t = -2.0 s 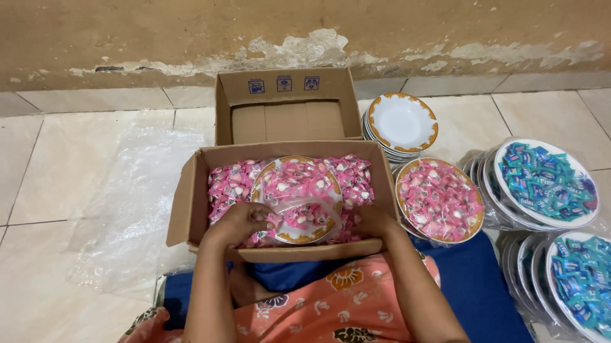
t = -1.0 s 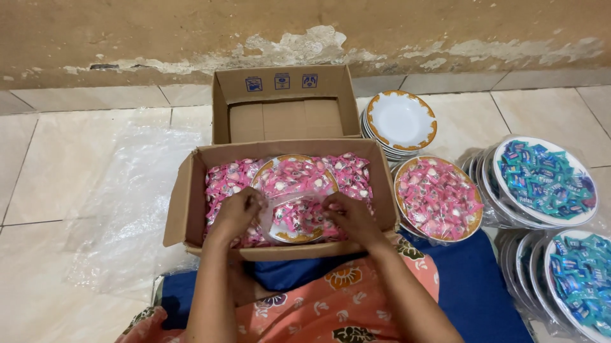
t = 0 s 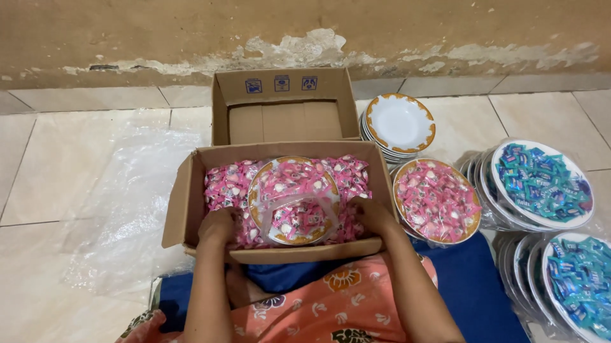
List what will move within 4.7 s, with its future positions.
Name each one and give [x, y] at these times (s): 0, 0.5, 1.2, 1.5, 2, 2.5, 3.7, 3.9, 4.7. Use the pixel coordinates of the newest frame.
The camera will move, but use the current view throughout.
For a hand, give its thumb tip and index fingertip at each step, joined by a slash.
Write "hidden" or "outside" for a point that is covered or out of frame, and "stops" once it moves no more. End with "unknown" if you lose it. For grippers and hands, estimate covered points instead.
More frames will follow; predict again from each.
left hand: [234, 221]/[238, 217] [241, 243]/[243, 233] [261, 220]/[265, 221] [302, 227]/[305, 221] [279, 218]/[285, 216] [246, 239]/[248, 228] [244, 217]/[246, 213] [278, 219]/[282, 214] [276, 218]/[289, 212]
right hand: [356, 214]/[348, 206] [353, 230]/[345, 217] [351, 201]/[353, 196] [354, 201]/[354, 194] [325, 226]/[315, 205] [352, 234]/[346, 224] [364, 199]/[359, 192] [366, 197]/[363, 191] [305, 229]/[293, 217]

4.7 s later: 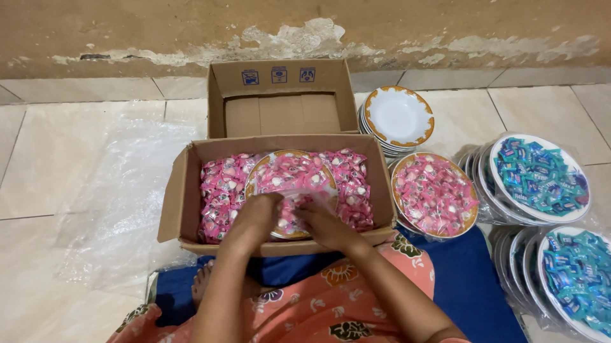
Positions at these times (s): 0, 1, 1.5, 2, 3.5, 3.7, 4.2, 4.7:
left hand: [273, 214]/[286, 208] [240, 230]/[238, 224] [231, 204]/[232, 197] [258, 206]/[263, 201] [246, 233]/[245, 224] [238, 233]/[238, 225] [222, 210]/[226, 201] [239, 205]/[241, 197]
right hand: [302, 225]/[290, 213] [352, 220]/[345, 209] [357, 198]/[357, 189] [348, 215]/[346, 210] [306, 219]/[293, 205] [316, 223]/[296, 207] [350, 230]/[343, 220] [354, 230]/[348, 221]

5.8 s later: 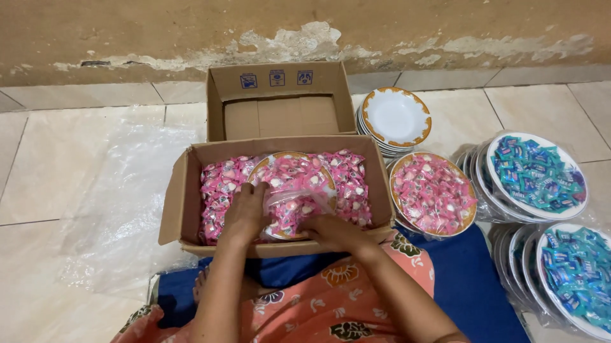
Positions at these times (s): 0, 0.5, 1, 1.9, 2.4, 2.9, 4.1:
orange-rimmed plate of pink candies in a clear bag: [292, 193] [290, 194] [291, 196] [301, 204] [304, 205] [307, 207] [311, 210]
left hand: [268, 220]/[268, 188] [260, 233]/[265, 211] [261, 231]/[261, 223] [271, 232]/[274, 220] [269, 242]/[267, 242] [262, 219]/[261, 212] [278, 314]/[284, 307]
right hand: [302, 235]/[298, 235] [296, 229]/[289, 227] [334, 225]/[331, 216] [358, 228]/[363, 225] [374, 236]/[374, 236] [385, 248]/[388, 246] [413, 287]/[407, 291]

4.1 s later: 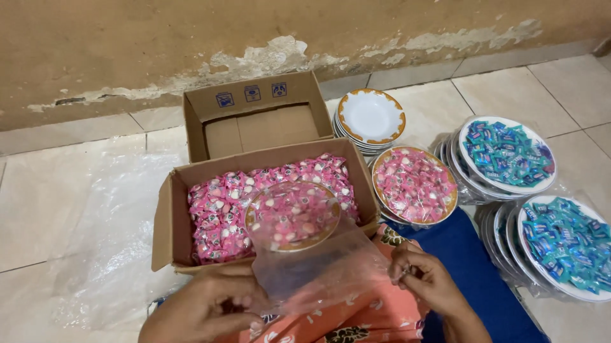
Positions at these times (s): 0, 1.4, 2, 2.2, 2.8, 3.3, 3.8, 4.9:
orange-rimmed plate of pink candies in a clear bag: [293, 216] [303, 192] [326, 216] [337, 189] [327, 202] [308, 223] [392, 197] [413, 184]
left hand: [268, 319]/[274, 312] [253, 205]/[243, 188] [270, 215]/[252, 202] [246, 205]/[260, 202] [247, 213]/[286, 191] [274, 211]/[295, 203] [289, 199]/[307, 193] [326, 222]/[321, 204]
right hand: [401, 277]/[395, 281] [372, 243]/[374, 236] [380, 188]/[375, 187] [393, 174]/[383, 170] [386, 194]/[372, 187] [370, 212]/[351, 208] [450, 208]/[429, 197] [455, 199]/[476, 202]

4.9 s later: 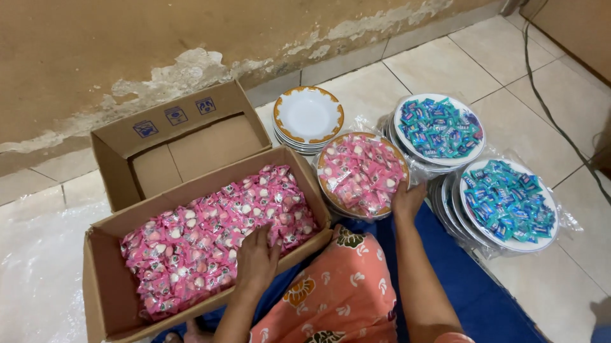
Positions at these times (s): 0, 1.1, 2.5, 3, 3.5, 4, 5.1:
empty white plate with orange rim: [308, 114] [308, 114] [319, 113] [308, 91] [306, 82] [297, 98] [250, 219]
clear plastic bag: [48, 281] [48, 281] [48, 281] [48, 281] [48, 281] [30, 320] [80, 115]
left hand: [278, 240]/[270, 222] [288, 239]/[274, 223] outside/[26, 341] [44, 326]/outside [90, 318]/outside outside [115, 205]/[120, 206]
right hand: [404, 181]/[424, 179] [370, 126]/[371, 110] [342, 124]/[355, 122] [335, 101]/[346, 87] [339, 92]/[341, 80] [334, 105]/[345, 94] [304, 204]/[300, 181]

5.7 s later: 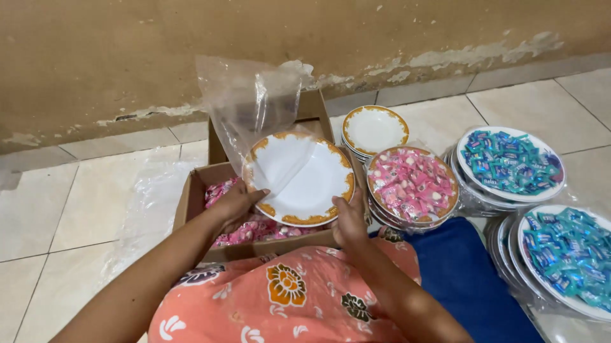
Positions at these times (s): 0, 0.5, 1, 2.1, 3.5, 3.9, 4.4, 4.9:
empty white plate with orange rim: [299, 178] [286, 181] [285, 218] [276, 222] [279, 219] stops
clear plastic bag: [258, 119] [224, 115] [253, 147] [275, 260] [281, 247] [276, 238] [282, 235] [279, 230]
left hand: [270, 190]/[260, 186] [264, 203]/[257, 198] [252, 236]/[252, 231] [251, 309]/[255, 301] [249, 287]/[252, 278] [224, 265]/[227, 260] [243, 270]/[244, 268] [232, 252]/[230, 247]
right hand: [336, 197]/[350, 183] [314, 214]/[334, 205] [337, 202]/[334, 182] [334, 274]/[341, 272] [350, 258]/[349, 259] [328, 246]/[329, 245] [348, 240]/[344, 234] [322, 268]/[329, 251]

